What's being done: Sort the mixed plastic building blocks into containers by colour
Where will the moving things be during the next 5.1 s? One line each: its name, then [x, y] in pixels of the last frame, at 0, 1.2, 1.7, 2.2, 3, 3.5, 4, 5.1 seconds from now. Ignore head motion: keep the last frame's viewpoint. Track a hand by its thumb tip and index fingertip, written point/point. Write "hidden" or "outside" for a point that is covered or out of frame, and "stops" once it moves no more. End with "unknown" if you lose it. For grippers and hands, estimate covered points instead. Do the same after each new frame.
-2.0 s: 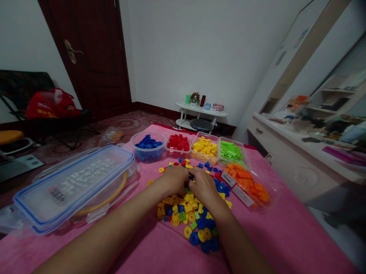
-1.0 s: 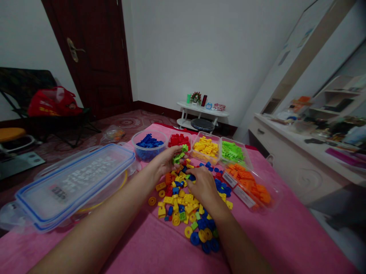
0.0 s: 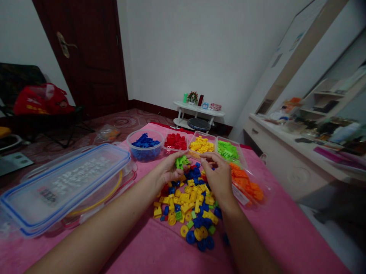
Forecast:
first handful of green blocks: hidden [187, 163] [212, 165] hidden hidden hidden hidden hidden
pile of mixed plastic blocks: [189, 202] [189, 202] [189, 202] [189, 202] [192, 192] [190, 199] [182, 195] [197, 203]
right hand: [203, 159]/[200, 157] [212, 165]/[196, 162] [220, 154]/[209, 153] [227, 138]/[222, 139] [161, 190]/[162, 185] [210, 264]/[202, 220] [190, 196]/[186, 186] [195, 204]/[192, 202]

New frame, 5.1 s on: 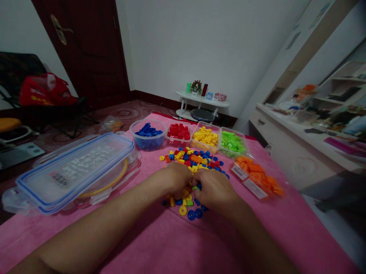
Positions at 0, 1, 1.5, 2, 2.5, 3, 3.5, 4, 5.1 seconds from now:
second handful of green blocks: hidden [198, 171] [209, 199] [209, 181] [202, 171] [194, 166] hidden hidden [197, 173]
right hand: [199, 190]/[195, 187] [213, 167]/[210, 159] [231, 188]/[228, 183] [226, 187]/[228, 186] [219, 174]/[222, 178] [210, 180]/[203, 179] [219, 191]/[210, 189] [220, 192]/[216, 192] [217, 180]/[215, 184]

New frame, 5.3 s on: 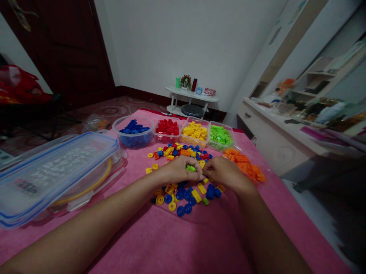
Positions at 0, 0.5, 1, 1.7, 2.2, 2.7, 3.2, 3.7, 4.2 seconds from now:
second handful of green blocks: [191, 168] [193, 171] [196, 174] [205, 160] hidden hidden hidden hidden hidden
left hand: [204, 178]/[202, 178] [204, 201]/[204, 204] [205, 170]/[206, 173] [213, 151]/[214, 156] unknown
right hand: [208, 173]/[206, 176] [210, 173]/[206, 172] [211, 162]/[211, 164] [285, 123]/[277, 123] [274, 126]/[267, 128] [210, 167]/[204, 162] [203, 163]/[199, 158] [201, 168]/[195, 167] [210, 162]/[203, 161]

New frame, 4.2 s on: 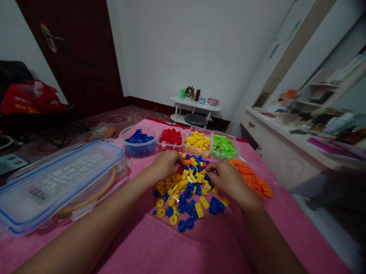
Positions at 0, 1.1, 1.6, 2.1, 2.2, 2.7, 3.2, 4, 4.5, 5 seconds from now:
handful of orange blocks: hidden hidden hidden hidden [177, 159] [182, 159] [189, 162] [224, 153] hidden hidden
left hand: [178, 166]/[183, 165] [179, 161]/[179, 164] [182, 172]/[182, 169] [185, 168]/[181, 168] [189, 163]/[184, 166] [198, 159]/[191, 166] [188, 146]/[196, 155] [191, 148]/[193, 151] [168, 147]/[169, 147] [171, 160]/[173, 159]
right hand: [213, 174]/[206, 173] [192, 174]/[187, 170] [188, 178]/[185, 176] [189, 175]/[189, 176] [190, 171]/[191, 172] [191, 168]/[189, 162] [239, 157]/[240, 151] [221, 156]/[221, 152] [242, 157]/[243, 154] [215, 164]/[212, 163]

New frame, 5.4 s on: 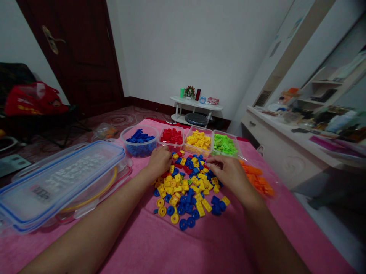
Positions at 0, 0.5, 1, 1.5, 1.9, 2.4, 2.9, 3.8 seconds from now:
left hand: [172, 158]/[171, 159] [198, 163]/[197, 168] [169, 175]/[174, 174] [173, 175]/[181, 175] [195, 165]/[192, 171] [195, 162]/[188, 170] [171, 168]/[169, 167] [173, 177]/[173, 174]
right hand: [210, 164]/[206, 162] [196, 167]/[191, 157] [204, 163]/[200, 159] [202, 166]/[197, 161] [198, 168]/[193, 160] [216, 159]/[214, 156] [247, 166]/[249, 164] [220, 163]/[218, 162]

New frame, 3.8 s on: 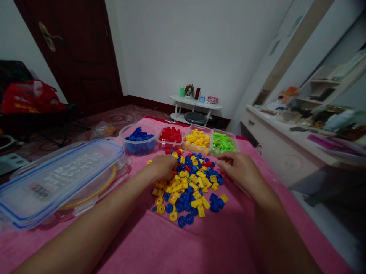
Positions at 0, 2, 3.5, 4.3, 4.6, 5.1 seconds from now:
left hand: [172, 175]/[172, 172] [187, 152]/[187, 154] [175, 160]/[179, 158] [172, 176]/[177, 172] [174, 168]/[175, 170] [182, 151]/[183, 154]
right hand: [219, 161]/[216, 160] [256, 168]/[258, 170] [201, 166]/[199, 160] [199, 174]/[194, 169] [198, 170]/[195, 171] [196, 171]/[190, 171]

